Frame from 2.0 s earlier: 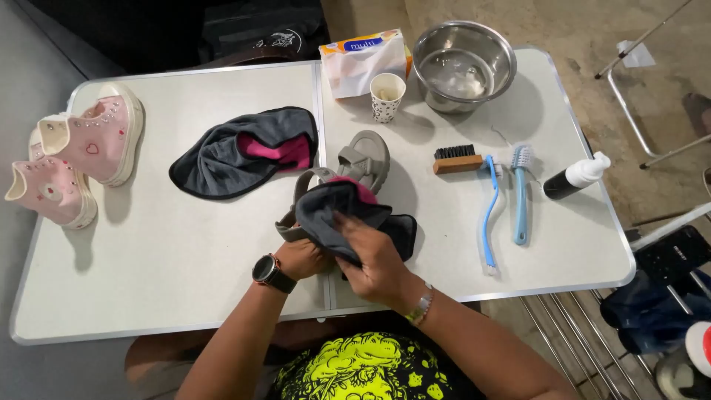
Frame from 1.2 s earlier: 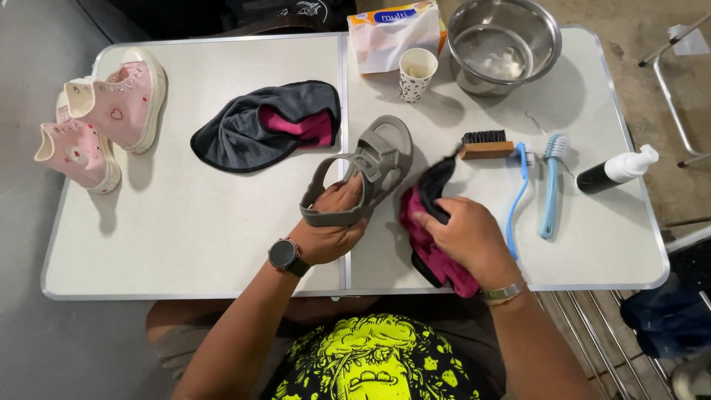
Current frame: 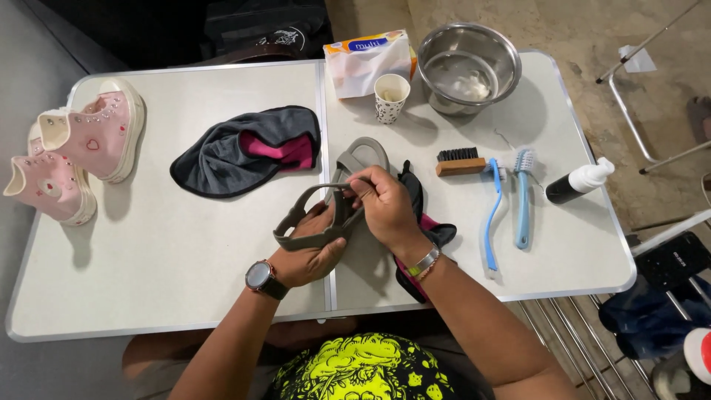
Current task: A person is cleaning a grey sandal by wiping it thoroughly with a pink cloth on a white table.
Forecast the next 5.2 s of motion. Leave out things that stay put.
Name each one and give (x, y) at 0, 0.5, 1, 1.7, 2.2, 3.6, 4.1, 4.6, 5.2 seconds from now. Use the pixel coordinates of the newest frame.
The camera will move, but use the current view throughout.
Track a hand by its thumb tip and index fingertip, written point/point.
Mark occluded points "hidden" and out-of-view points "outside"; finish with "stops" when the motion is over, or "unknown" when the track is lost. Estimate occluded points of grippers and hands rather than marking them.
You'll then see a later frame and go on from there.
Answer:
grey sandal: (337, 200) (339, 200) (341, 206) (341, 212) (335, 205) (336, 199) (342, 202) (348, 215) (351, 205)
pink and dark grey cloth: (422, 231) (422, 231) (422, 231) (422, 231) (422, 231) (422, 231) (422, 231) (396, 244) (368, 253)
left hand: (352, 235)/(355, 188) (353, 247)/(355, 224) (347, 320)/(348, 253) (347, 234)/(330, 200) (338, 219)/(324, 196) (340, 216)/(329, 197) (333, 214)/(324, 195) (343, 217)/(338, 223) (346, 211)/(352, 220)
right hand: (353, 178)/(349, 181) (331, 176)/(331, 177) (346, 164)/(345, 167) (340, 165)/(341, 168) (348, 173)/(345, 176) (339, 223)/(341, 211) (347, 260)/(337, 257) (397, 226)/(397, 217) (359, 247)/(367, 219)

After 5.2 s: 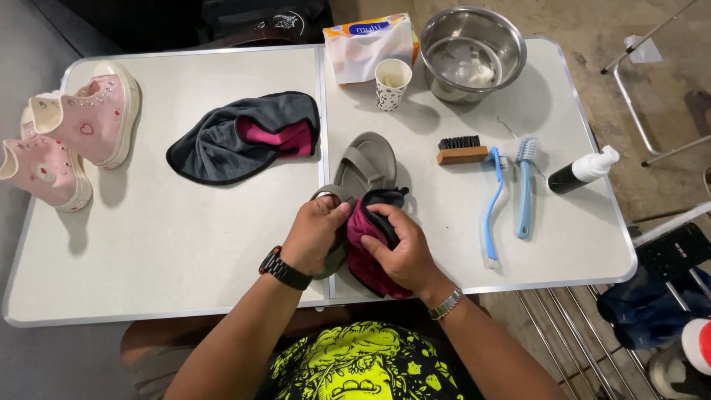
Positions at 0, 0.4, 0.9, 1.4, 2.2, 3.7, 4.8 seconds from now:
grey sandal: (353, 194) (356, 193) (358, 191) (356, 197) (351, 199) (346, 202) (315, 221)
pink and dark grey cloth: (373, 242) (375, 241) (372, 229) (375, 226) (383, 224) (404, 222) (387, 218)
left hand: (348, 201)/(353, 210) (349, 210)/(357, 211) (343, 195)/(364, 193) (341, 198)/(360, 195) (354, 202)/(367, 200) (343, 213)/(360, 200) (325, 233)/(307, 242)
right hand: (361, 237)/(369, 209) (359, 217)/(365, 200) (342, 250)/(341, 238) (355, 240)/(357, 234) (397, 213)/(377, 185) (428, 214)/(414, 188) (347, 237)/(354, 238)

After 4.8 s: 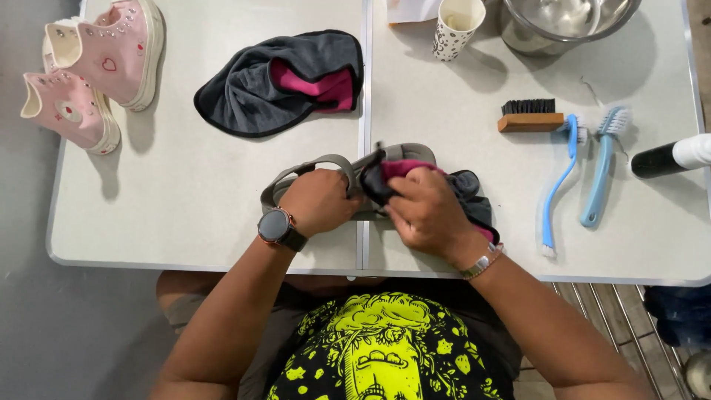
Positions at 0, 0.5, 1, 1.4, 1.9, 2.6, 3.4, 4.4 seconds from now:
grey sandal: (350, 183) (353, 185) (357, 189) (365, 186) (359, 186) (356, 187) (355, 188) (358, 195)
pink and dark grey cloth: (433, 189) (421, 190) (453, 175) (456, 175) (427, 173) (446, 175) (468, 197) (449, 215)
left hand: (360, 198)/(340, 205) (363, 206)/(337, 208) (364, 209)/(339, 212) (367, 210)/(337, 211) (363, 220)/(333, 211) (360, 221)/(340, 205) stops
right hand: (384, 204)/(392, 207) (410, 175)/(409, 177) (404, 194)/(412, 191) (414, 215)/(406, 198) (402, 219)/(408, 202) (420, 216)/(397, 198) (433, 221)/(418, 227) (431, 174)/(426, 176)

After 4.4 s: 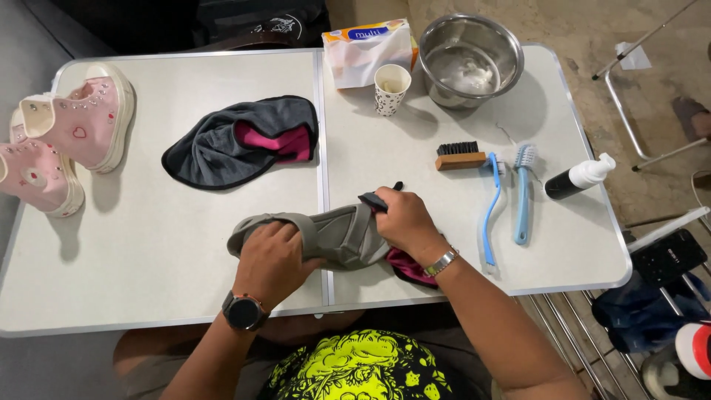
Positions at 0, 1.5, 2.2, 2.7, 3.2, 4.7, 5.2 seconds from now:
grey sandal: (320, 236) (342, 186) (348, 193) stops
pink and dark grey cloth: (404, 247) (378, 245) (385, 239) (384, 237) (408, 232) (401, 242) (404, 238)
left hand: (319, 262)/(302, 243) (319, 227)/(314, 202) (309, 227)/(323, 199) (309, 229)/(325, 198) (312, 228)/(326, 197) (308, 231)/(324, 198) (306, 231)/(326, 200)
right hand: (385, 212)/(380, 214) (343, 262)/(329, 234) (341, 257)/(331, 252) (346, 257)/(338, 251) (362, 226)/(357, 224) (342, 249)/(332, 243) (347, 243)/(322, 236)

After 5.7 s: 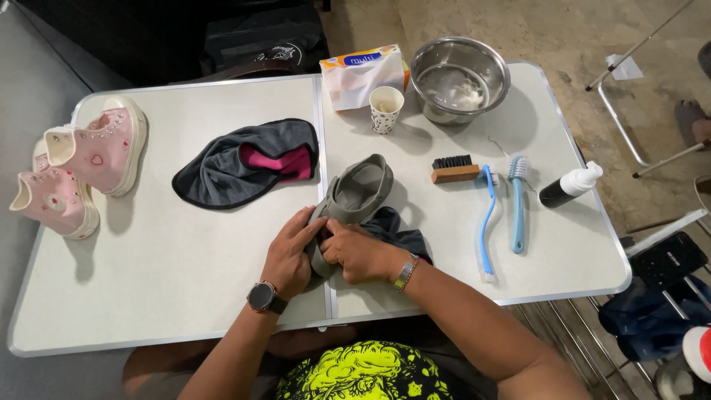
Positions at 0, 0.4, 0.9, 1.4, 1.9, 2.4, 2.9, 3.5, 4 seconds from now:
grey sandal: (350, 206) (351, 207) (351, 209) (349, 210) (348, 218) (342, 221) (324, 209) (328, 215) (336, 204)
pink and dark grey cloth: (391, 236) (391, 238) (408, 245) (410, 242) (414, 241) (415, 241) (384, 258) (245, 280) (260, 274)
left hand: (294, 248)/(325, 218) (296, 243)/(327, 217) (298, 240)/(327, 215) (296, 238)/(320, 208) (322, 296)/(316, 260) (304, 298)/(314, 282) (346, 320)/(325, 275) (288, 291)/(282, 253) (341, 283)/(328, 243)
right hand: (330, 259)/(322, 260) (325, 267)/(330, 267) (362, 246)/(332, 225) (353, 242)/(337, 228) (362, 252)/(341, 233) (364, 252)/(342, 230) (371, 268)/(384, 255) (357, 255)/(321, 226) (344, 259)/(324, 226)

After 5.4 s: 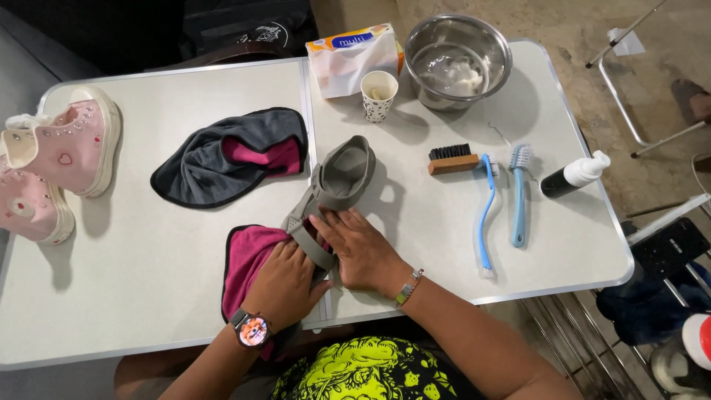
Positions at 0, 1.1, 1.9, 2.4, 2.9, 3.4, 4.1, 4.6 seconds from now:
grey sandal: (331, 200) (332, 202) (331, 199) (337, 205) (346, 226) (343, 224) (351, 226) (350, 231)
left hand: (337, 284)/(318, 253) (332, 309)/(310, 258) (343, 293)/(317, 243) (322, 279)/(305, 266) (303, 289)/(302, 281) (304, 307)/(298, 283) (331, 301)/(345, 238) (279, 304)/(299, 268)
right hand: (344, 252)/(310, 217) (341, 246)/(317, 210) (339, 250)/(313, 213) (344, 251)/(316, 213) (386, 283)/(356, 281) (387, 211)/(384, 185) (382, 213)/(381, 185) (396, 204)/(384, 196)

